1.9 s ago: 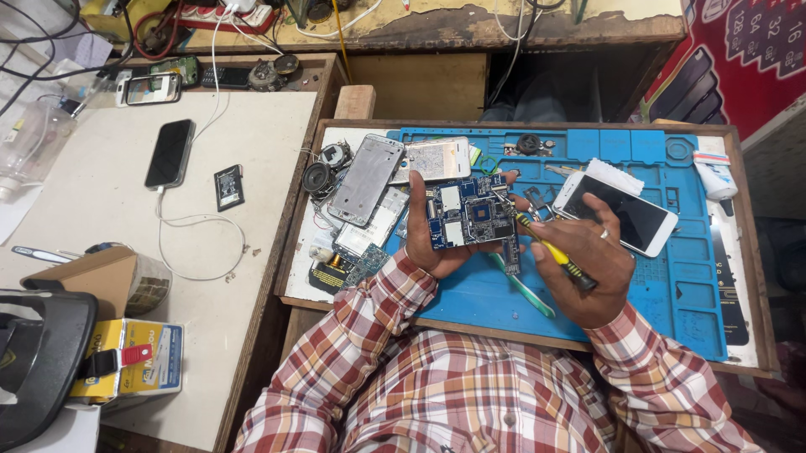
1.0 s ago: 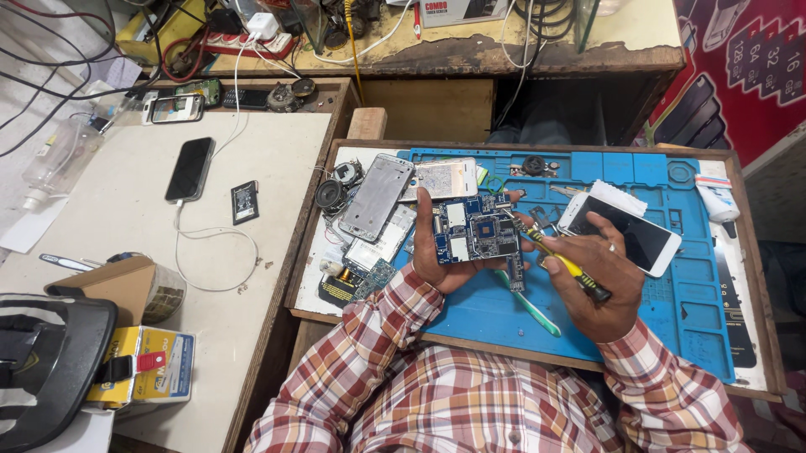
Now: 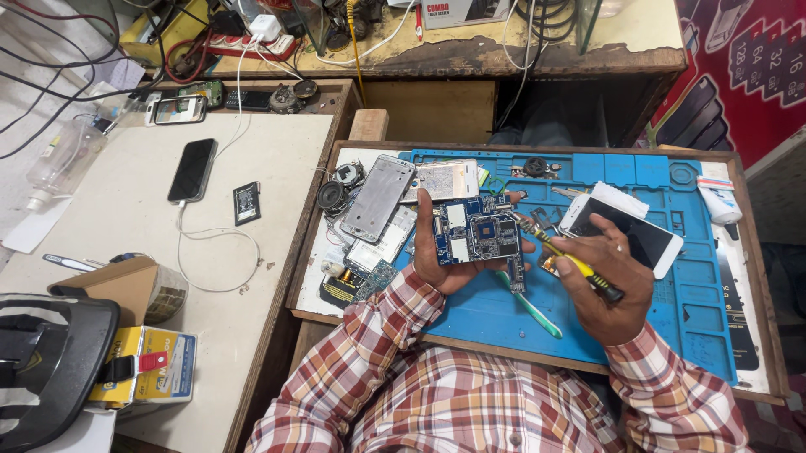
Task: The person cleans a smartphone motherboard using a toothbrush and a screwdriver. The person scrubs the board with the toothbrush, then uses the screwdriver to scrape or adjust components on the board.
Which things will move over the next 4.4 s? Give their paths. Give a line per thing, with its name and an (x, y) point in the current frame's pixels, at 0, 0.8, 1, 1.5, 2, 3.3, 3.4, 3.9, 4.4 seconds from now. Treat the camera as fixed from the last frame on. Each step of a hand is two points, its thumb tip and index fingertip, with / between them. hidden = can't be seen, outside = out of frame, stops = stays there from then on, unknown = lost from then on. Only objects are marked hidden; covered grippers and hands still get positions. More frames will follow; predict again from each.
yellow and black screwdriver: (573, 259) (573, 250) (573, 249) (585, 248) (574, 258) (490, 295) (492, 284) (495, 291) (540, 269)
left hand: (412, 192)/(507, 189) (416, 192)/(508, 187) (417, 192)/(512, 190) (419, 191)/(514, 193) (422, 194)/(514, 194) (420, 191)/(510, 200) (426, 197)/(513, 205) (430, 204)/(513, 201) (423, 201)/(512, 196)
right hand: (560, 261)/(557, 242) (565, 255)/(562, 236) (564, 253)/(561, 236) (580, 248)/(574, 233) (565, 260)/(561, 241) (481, 299)/(477, 276) (483, 294)/(480, 268) (485, 300)/(482, 281) (530, 275)/(531, 253)

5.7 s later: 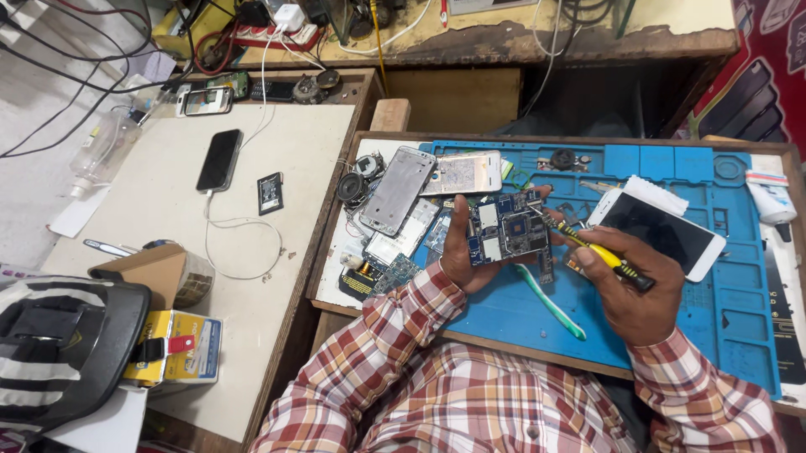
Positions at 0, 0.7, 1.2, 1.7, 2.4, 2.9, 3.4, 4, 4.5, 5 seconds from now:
yellow and black screwdriver: (593, 249) (595, 251) (593, 257) (608, 247) (612, 248) (619, 248) (550, 283) (543, 294) (539, 289) (536, 288)
left hand: (449, 196)/(542, 190) (451, 192)/(540, 184) (442, 192)/(533, 187) (444, 190)/(546, 193) (454, 192)/(547, 195) (475, 219)/(552, 195) (478, 213)/(549, 191) (462, 201)/(542, 187) (455, 193)/(544, 192) (461, 196)/(544, 194)
right hand: (584, 255)/(586, 235) (582, 256)/(586, 236) (576, 259)/(579, 237) (596, 249)/(601, 231) (601, 249)/(605, 232) (608, 243)/(609, 234) (538, 289)/(539, 270) (533, 295)/(532, 277) (527, 291)/(527, 271) (525, 289)/(525, 272)

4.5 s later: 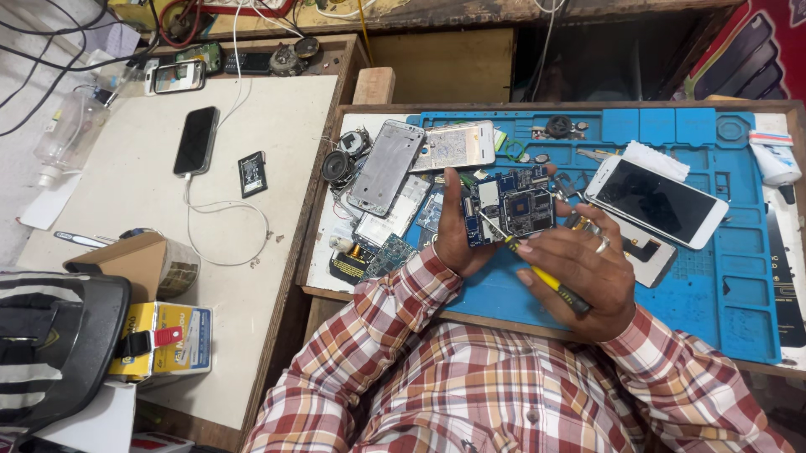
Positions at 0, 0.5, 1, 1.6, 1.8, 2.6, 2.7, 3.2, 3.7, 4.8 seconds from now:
blue smartphone motherboard: (509, 208) (513, 209) (505, 203) (505, 195) (540, 169) (535, 173) (535, 171) (533, 174) (534, 174) (526, 187)
yellow and black screwdriver: (535, 269) (531, 268) (569, 268) (580, 230) (612, 220) (598, 224) (598, 223) (595, 226) (609, 221) (599, 223)
left hand: (442, 170)/(538, 164) (448, 173)/(537, 166) (436, 167)/(540, 161) (437, 168)/(518, 164) (459, 163)/(501, 165) (492, 173)/(501, 168) (492, 175)/(499, 169) (490, 174)/(499, 169) (479, 164)/(502, 168) (480, 173)/(497, 176)
right hand: (522, 271)/(522, 251) (520, 269)/(519, 252) (549, 260)/(541, 245) (552, 230)/(550, 229) (585, 208)/(579, 218) (572, 218)/(569, 221) (570, 220)/(567, 220) (569, 222)/(565, 225) (586, 209)/(574, 220) (575, 217)/(566, 228)

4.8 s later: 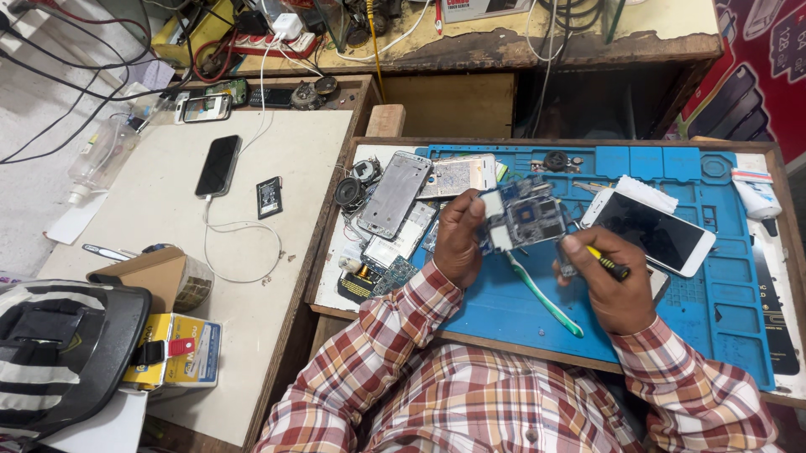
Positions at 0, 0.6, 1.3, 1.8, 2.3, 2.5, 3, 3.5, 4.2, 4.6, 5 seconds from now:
blue smartphone motherboard: (523, 215) (498, 222) (505, 229) (501, 228) (502, 230) (501, 230) (505, 234) (519, 253) (512, 232) (503, 225) (503, 229)
yellow and black screwdriver: (591, 250) (606, 250) (581, 257) (588, 252) (587, 254) (585, 255) (608, 242) (570, 259) (586, 255) (571, 262) (577, 257)
left hand: (481, 201)/(496, 205) (442, 193)/(520, 177) (448, 202)/(534, 188) (441, 202)/(523, 182) (441, 202)/(522, 185) (437, 204)/(527, 188) (443, 206)/(532, 195) (464, 213)/(546, 231) (460, 198)/(540, 199) (443, 190)/(530, 189) (438, 194)/(525, 180)
right hand: (568, 244)/(560, 255) (592, 247)/(588, 224) (572, 259)/(565, 238) (578, 254)/(570, 233) (575, 257)/(568, 235) (574, 260)/(567, 237) (594, 244)/(594, 221) (551, 267)/(550, 251) (564, 267)/(566, 243) (561, 268)/(561, 245) (569, 259)/(568, 237)

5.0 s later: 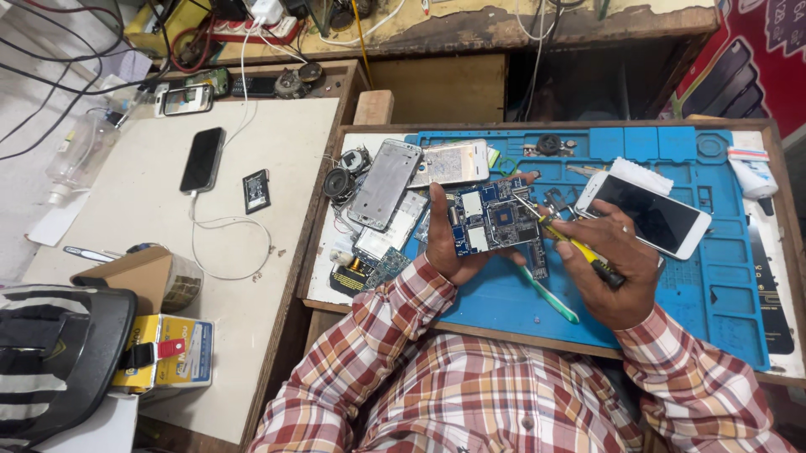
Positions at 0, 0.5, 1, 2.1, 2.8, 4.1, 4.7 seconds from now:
yellow and black screwdriver: (572, 244) (587, 236) (583, 243) (599, 232) (592, 239) (590, 241) (600, 230)
left hand: (427, 184)/(517, 166) (422, 188)/(516, 170) (437, 185)/(511, 166) (432, 192)/(524, 176) (461, 183)/(520, 171) (445, 186)/(520, 174) (444, 185)/(526, 175)
right hand: (563, 246)/(561, 224) (576, 238)/(571, 217) (575, 245)/(568, 226) (598, 223)/(587, 213) (581, 241)/(576, 222) (582, 240)/(576, 227) (599, 225)/(590, 213)

